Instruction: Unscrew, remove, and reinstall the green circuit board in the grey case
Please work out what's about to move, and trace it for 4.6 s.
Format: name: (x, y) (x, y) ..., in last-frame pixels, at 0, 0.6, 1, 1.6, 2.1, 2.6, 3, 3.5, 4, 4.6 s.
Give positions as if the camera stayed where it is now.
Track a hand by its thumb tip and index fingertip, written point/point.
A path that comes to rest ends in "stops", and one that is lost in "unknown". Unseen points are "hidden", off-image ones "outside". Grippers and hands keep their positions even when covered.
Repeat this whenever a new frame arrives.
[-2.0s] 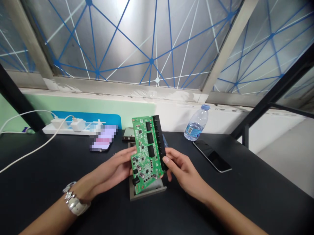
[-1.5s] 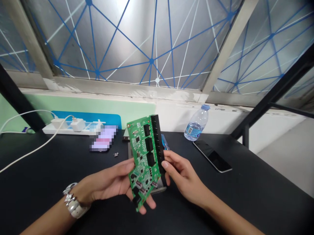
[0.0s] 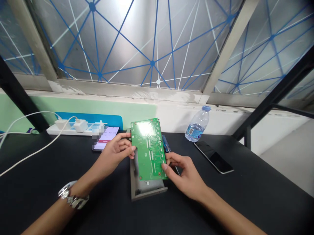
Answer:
green circuit board: (149, 149) (147, 143) (145, 162) (157, 163) (156, 168) (154, 159) (154, 158) (154, 164) (154, 161) (150, 145)
left hand: (137, 147)/(133, 139) (135, 145)/(135, 147) (137, 146)/(139, 146) (150, 161)/(154, 153) (157, 170)/(152, 146) (146, 157)/(143, 137) (142, 150)/(138, 140) (145, 153)/(137, 136) (138, 157)/(150, 152) (138, 149)/(137, 147)
right hand: (162, 166)/(166, 171) (163, 156)/(162, 152) (167, 153)/(164, 142) (161, 157)/(164, 139) (164, 164)/(162, 143) (168, 172)/(161, 142) (164, 154)/(161, 144) (159, 161)/(155, 147) (163, 159)/(161, 142) (171, 160)/(171, 171)

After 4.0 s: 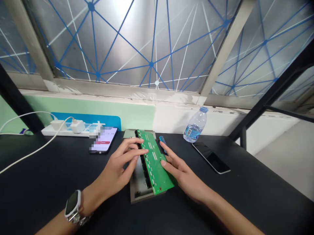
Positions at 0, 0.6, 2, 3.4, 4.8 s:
green circuit board: (154, 163) (150, 146) (150, 156) (154, 157) (153, 162)
left hand: (138, 158)/(150, 153) (138, 150)/(137, 148) (146, 152)/(144, 156) (138, 145)/(140, 162) (139, 151)/(148, 151)
right hand: (162, 160)/(160, 143) (171, 161)/(170, 172) (163, 160)/(167, 154) (164, 158)/(158, 161) (167, 159)/(163, 146)

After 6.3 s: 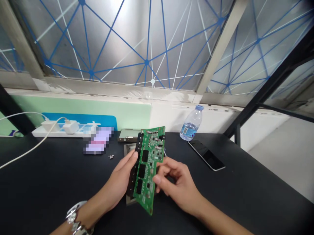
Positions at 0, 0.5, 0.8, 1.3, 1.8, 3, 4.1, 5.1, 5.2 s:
green circuit board: (147, 167) (147, 164) (145, 163) (152, 159) (148, 158) (149, 153) (150, 163) (146, 162) (143, 155)
left hand: (138, 151)/(141, 148) (136, 150)/(136, 143) (137, 150)/(138, 145) (151, 170)/(151, 148) (160, 183)/(138, 140) (137, 149)/(137, 158) (137, 156)/(142, 149) (155, 192)/(141, 135) (153, 190)/(139, 133)
right hand: (152, 175)/(154, 171) (158, 159)/(160, 170) (158, 156)/(166, 161) (153, 167)/(158, 173) (152, 170)/(154, 177) (162, 157)/(165, 165) (160, 159)/(159, 142) (159, 170)/(155, 145) (160, 164)/(153, 152)

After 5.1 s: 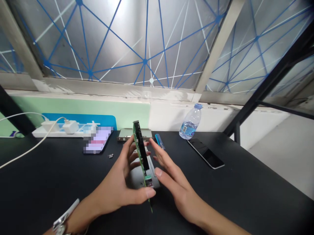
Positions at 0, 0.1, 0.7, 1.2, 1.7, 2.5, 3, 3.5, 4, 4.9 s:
green circuit board: (143, 160) (141, 154) (161, 194) (157, 165) (144, 157) (141, 166) (146, 156) (147, 158) (156, 157) (148, 165)
left hand: (153, 189)/(139, 133) (151, 188)/(137, 132) (144, 181)/(159, 157) (152, 166)/(152, 149) (138, 156)/(138, 141) (143, 157)/(141, 143) (138, 153)/(131, 133) (145, 162)/(139, 139) (142, 166)/(151, 152) (133, 158)/(133, 144)
right hand: (157, 168)/(153, 144) (158, 162)/(151, 150) (153, 167)/(155, 179) (159, 152)/(161, 160) (160, 156)/(158, 149) (141, 186)/(143, 163) (158, 152)/(158, 151) (153, 163)/(155, 165) (157, 161)/(160, 163) (155, 166)/(158, 167)

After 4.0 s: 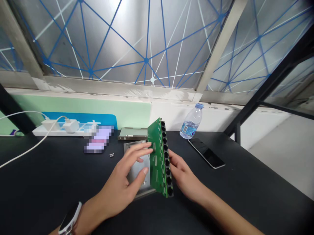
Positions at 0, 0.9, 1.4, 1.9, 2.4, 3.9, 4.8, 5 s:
green circuit board: (160, 157) (150, 164) (139, 170) (135, 175) stops
blue-handled screwdriver: (165, 147) (165, 147) (165, 147) (165, 147) (164, 156) (173, 147) stops
grey metal case tray: (142, 169) (144, 170) (144, 172) (144, 172) (138, 172) stops
left hand: (144, 166)/(153, 151) (135, 158)/(134, 143) (137, 160)/(136, 144) (130, 163)/(136, 142) (130, 158)/(133, 142) (135, 147)/(135, 153) stops
right hand: (159, 161)/(162, 163) (156, 165)/(159, 167) (141, 169)/(144, 171) (156, 156)/(159, 157) (163, 153)/(167, 157) (166, 145)/(167, 147) stops

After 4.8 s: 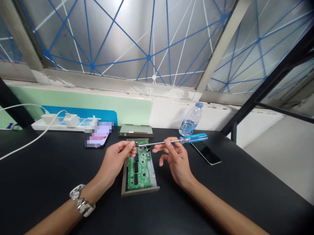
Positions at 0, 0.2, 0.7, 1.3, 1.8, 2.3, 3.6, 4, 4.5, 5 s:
blue-handled screwdriver: (175, 141) (175, 141) (176, 141) (177, 141) (176, 141) (180, 136) (139, 116) (137, 117) (135, 118) (133, 119)
left hand: (136, 142)/(136, 147) (136, 142)/(136, 147) (137, 143)/(138, 147) (137, 150)/(135, 146) (134, 152)/(135, 152) (137, 152)/(138, 154) (134, 151)/(137, 138) (134, 152)/(137, 139) (133, 152)/(138, 138) (133, 151)/(137, 134)
right hand: (167, 141)/(167, 143) (167, 141)/(167, 144) (168, 140)/(168, 142) (167, 141)/(168, 142) (165, 142)/(166, 144) (164, 141)/(161, 142) (135, 121)/(134, 127) (135, 120)/(136, 127) (133, 122)/(133, 129) (131, 123)/(133, 132)

